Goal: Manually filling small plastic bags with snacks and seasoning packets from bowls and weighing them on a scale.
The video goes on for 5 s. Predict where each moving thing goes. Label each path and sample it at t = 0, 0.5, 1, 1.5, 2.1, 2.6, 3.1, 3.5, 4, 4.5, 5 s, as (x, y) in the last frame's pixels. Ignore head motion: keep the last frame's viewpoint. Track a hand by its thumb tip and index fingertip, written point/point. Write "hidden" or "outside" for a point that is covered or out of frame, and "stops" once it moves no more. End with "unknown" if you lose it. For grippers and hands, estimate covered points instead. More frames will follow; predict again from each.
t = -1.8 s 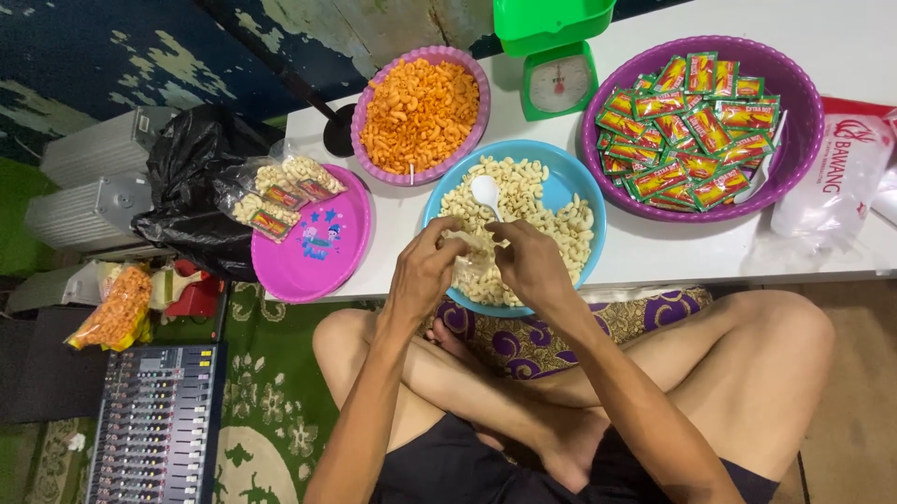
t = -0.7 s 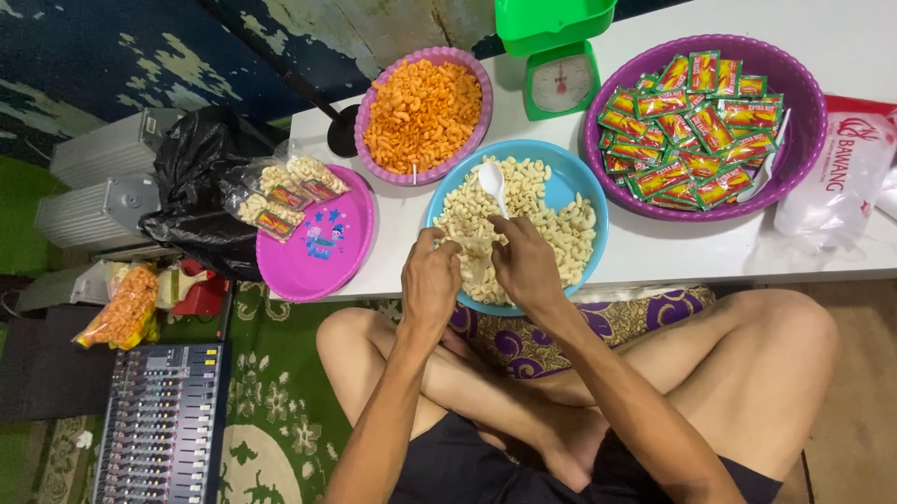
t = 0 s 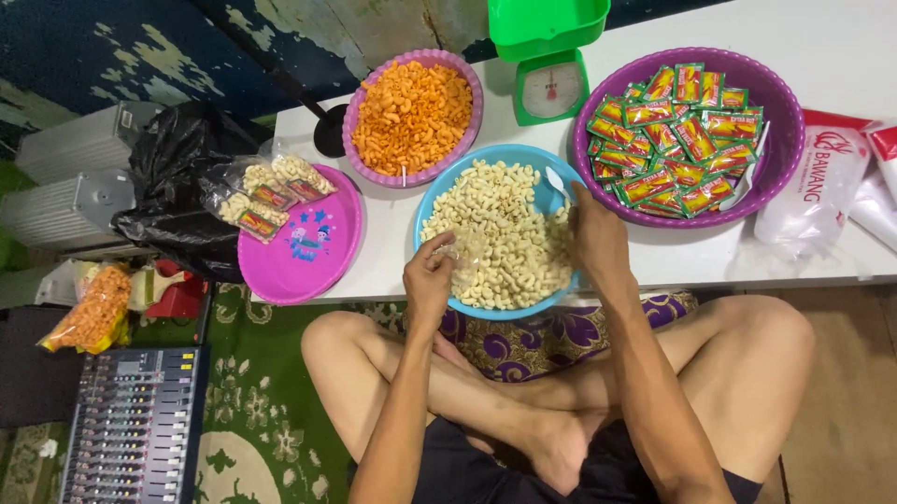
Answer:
small clear plastic snack bag: (468, 252) (458, 249) (461, 246) (456, 249) (485, 230) (485, 237) (481, 232) (453, 260) (458, 265) (479, 232) (493, 237)
white plastic spoon: (558, 185) (550, 183) (538, 189) (541, 213) (533, 208) (519, 223) (522, 202) (571, 202) (551, 223) (544, 211) (517, 225)
left hand: (446, 259)/(453, 231) (455, 260)/(451, 232) (452, 254)/(448, 227) (445, 246)/(443, 219) (477, 239)/(471, 214) (487, 239)/(478, 213) (479, 239)/(470, 206) (442, 265)/(435, 243) (444, 272)/(439, 243) (472, 237)/(469, 208) (486, 233)/(478, 208)
right hand: (576, 214)/(570, 188) (566, 211)/(564, 196) (553, 215)/(548, 198) (559, 223)/(548, 218) (559, 230)/(544, 218) (544, 238)/(530, 226) (563, 224)/(550, 211) (593, 227)/(587, 211) (569, 249)/(560, 231) (568, 226)/(556, 218) (539, 237)/(526, 229)

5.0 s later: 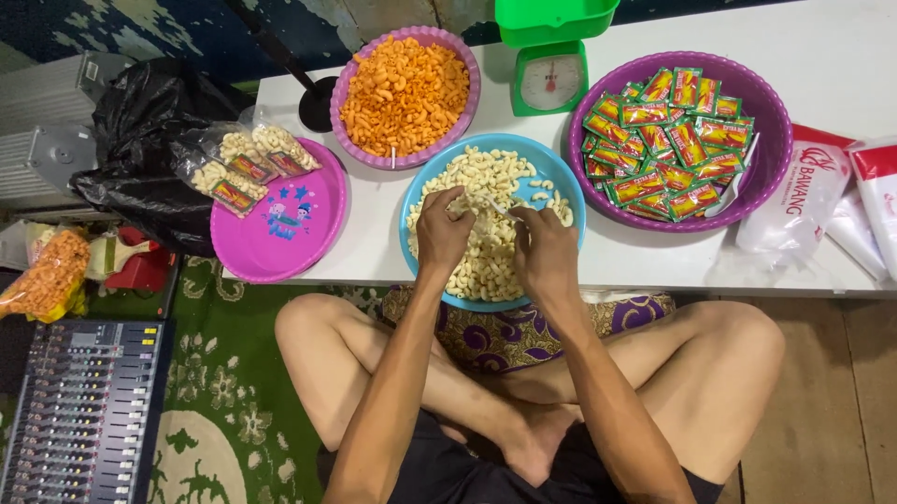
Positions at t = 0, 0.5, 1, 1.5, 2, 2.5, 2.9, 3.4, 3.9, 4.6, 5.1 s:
small clear plastic snack bag: (474, 218) (438, 231) (440, 250) (435, 243) (460, 214) (466, 215) (449, 231) (439, 240) (439, 240) (464, 204) (464, 210)
white plastic spoon: (500, 209) (557, 179) (530, 207) (522, 209) (509, 204) (485, 206) (529, 182) (552, 193) (524, 210) (510, 198) (489, 207)
left hand: (467, 214)/(461, 188) (429, 241)/(422, 211) (426, 252)/(419, 226) (427, 249)/(419, 223) (452, 227)/(444, 193) (456, 218)/(448, 186) (442, 237)/(432, 205) (432, 248)/(420, 220) (430, 247)/(419, 219) (458, 222)/(451, 184) (457, 223)/(448, 186)
right hand: (521, 222)/(509, 214) (581, 203)/(572, 191) (549, 232)/(536, 218) (540, 221)/(530, 213) (532, 218)/(519, 208) (515, 225)/(502, 213) (563, 210)/(553, 194) (569, 222)/(564, 205) (541, 224)/(531, 214) (534, 214)/(519, 203) (516, 221)/(502, 212)

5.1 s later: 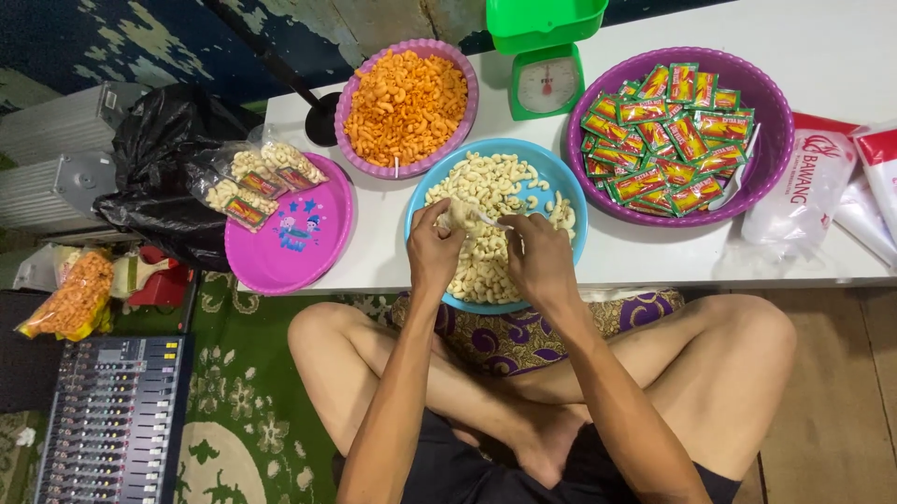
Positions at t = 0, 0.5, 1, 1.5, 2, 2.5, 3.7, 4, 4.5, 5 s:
small clear plastic snack bag: (464, 223) (440, 233) (443, 244) (442, 244) (448, 232) (453, 234) (442, 241) (444, 238) (475, 245) (484, 244)
white plastic spoon: (486, 218) (556, 185) (525, 214) (521, 209) (531, 201) (530, 201) (540, 197) (550, 206) stops
left hand: (458, 235)/(448, 200) (440, 250)/(427, 221) (436, 251)/(423, 223) (436, 252)/(422, 223) (436, 244)/(428, 212) (439, 246)/(434, 217) (427, 245)/(415, 212) (434, 251)/(423, 211) (453, 251)/(455, 224) (487, 268)/(463, 226)
right hand: (514, 231)/(500, 223) (579, 209)/(569, 195) (544, 227)/(531, 222) (544, 224)/(534, 219) (557, 218)/(546, 210) (557, 220)/(545, 212) (569, 216)/(561, 208) (529, 241)/(528, 211) (479, 248)/(486, 220) (491, 242)/(490, 226)

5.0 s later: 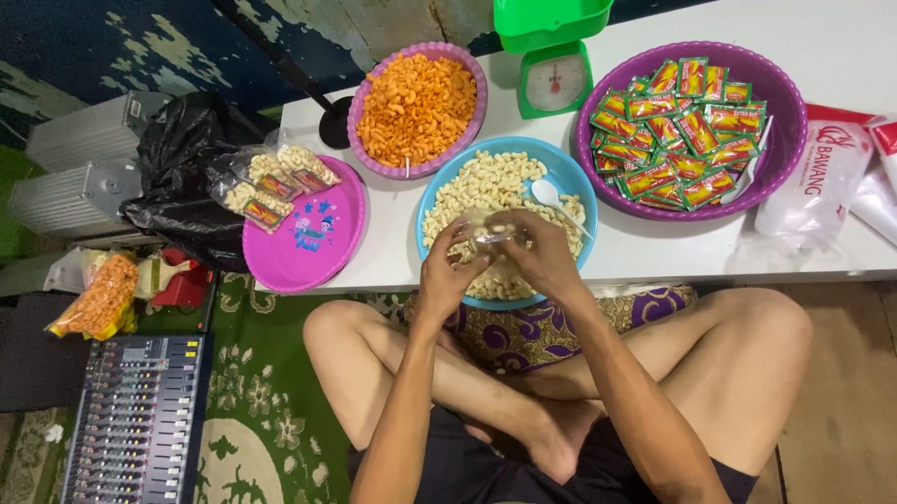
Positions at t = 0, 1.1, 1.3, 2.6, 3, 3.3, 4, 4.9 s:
small clear plastic snack bag: (485, 238) (487, 252) (487, 263) (499, 309) (491, 302) (447, 286) (441, 299) (478, 218)
left hand: (489, 262)/(464, 221) (483, 247)/(484, 236) (469, 248)/(476, 241) (492, 299)/(491, 283) (481, 297)/(476, 284) (435, 283)/(429, 278) (428, 291)/(420, 287) (453, 208)/(450, 206)
right hand: (491, 235)/(491, 220) (503, 230)/(495, 234) (492, 239)/(488, 232) (515, 285)/(518, 283) (522, 287)/(517, 282) (508, 335)/(504, 333) (501, 351)/(506, 351) (512, 192)/(505, 190)

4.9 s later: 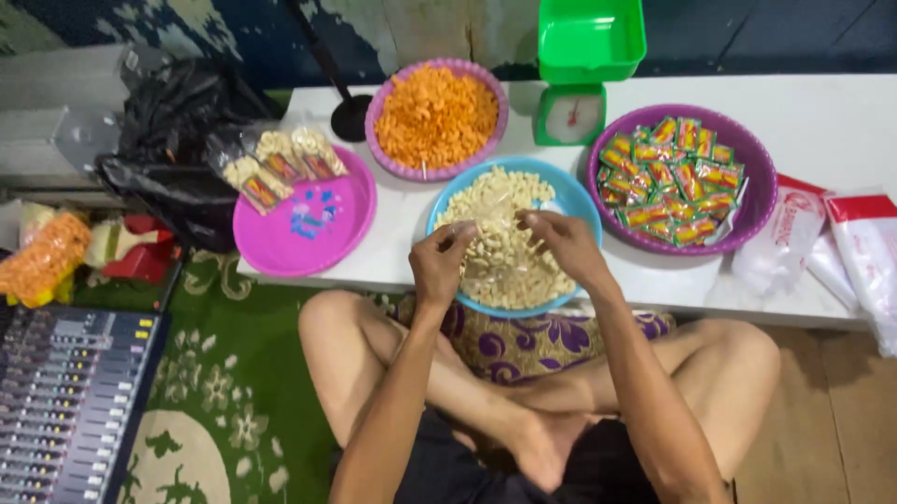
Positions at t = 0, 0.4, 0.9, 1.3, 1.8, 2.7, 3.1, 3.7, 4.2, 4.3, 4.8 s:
small clear plastic snack bag: (493, 238) (511, 220) (506, 211) (509, 214) (511, 218) (515, 258) (516, 259) (518, 267) (533, 272) (529, 279) (513, 290)
left hand: (473, 225)/(468, 222) (497, 216)/(488, 202) (504, 229)/(490, 209) (519, 258)/(495, 217) (527, 266)/(504, 225) (500, 232)/(504, 227) (488, 231)/(496, 228) (483, 236)/(487, 223) (515, 255)/(520, 258) (503, 251)/(514, 255) (512, 261)/(508, 262)
right hand: (530, 217)/(520, 215) (517, 239)/(517, 232) (519, 255)/(530, 210) (528, 256)/(534, 212) (529, 254)/(536, 218) (527, 240)/(519, 231) (539, 234)/(527, 241) (542, 233)/(531, 244) (571, 220)/(545, 224) (549, 233)/(538, 209) (526, 276)/(520, 258)

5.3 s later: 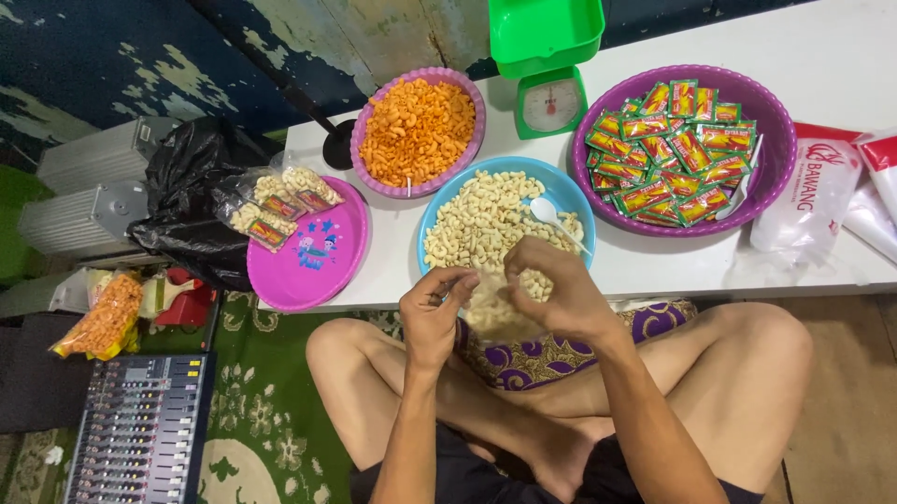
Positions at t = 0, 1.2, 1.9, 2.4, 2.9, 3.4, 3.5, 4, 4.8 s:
small clear plastic snack bag: (492, 305) (502, 303) (489, 314) (469, 315) (478, 332) (482, 337) (486, 327) (491, 318) (471, 274)
left hand: (473, 275)/(477, 273) (467, 303)/(468, 302) (461, 314)/(464, 313) (450, 305)/(454, 308) (456, 327)/(430, 331) (460, 332)/(437, 342) (459, 331)/(456, 340) (459, 320)/(452, 327) (445, 292)/(445, 252)
right hand: (508, 290)/(505, 284) (521, 284)/(514, 276) (497, 309)/(494, 302) (490, 320)/(488, 327) (493, 320)/(513, 321) (509, 318)/(516, 322) (512, 313)/(515, 319) (526, 305)/(525, 304) (483, 307)/(483, 264)

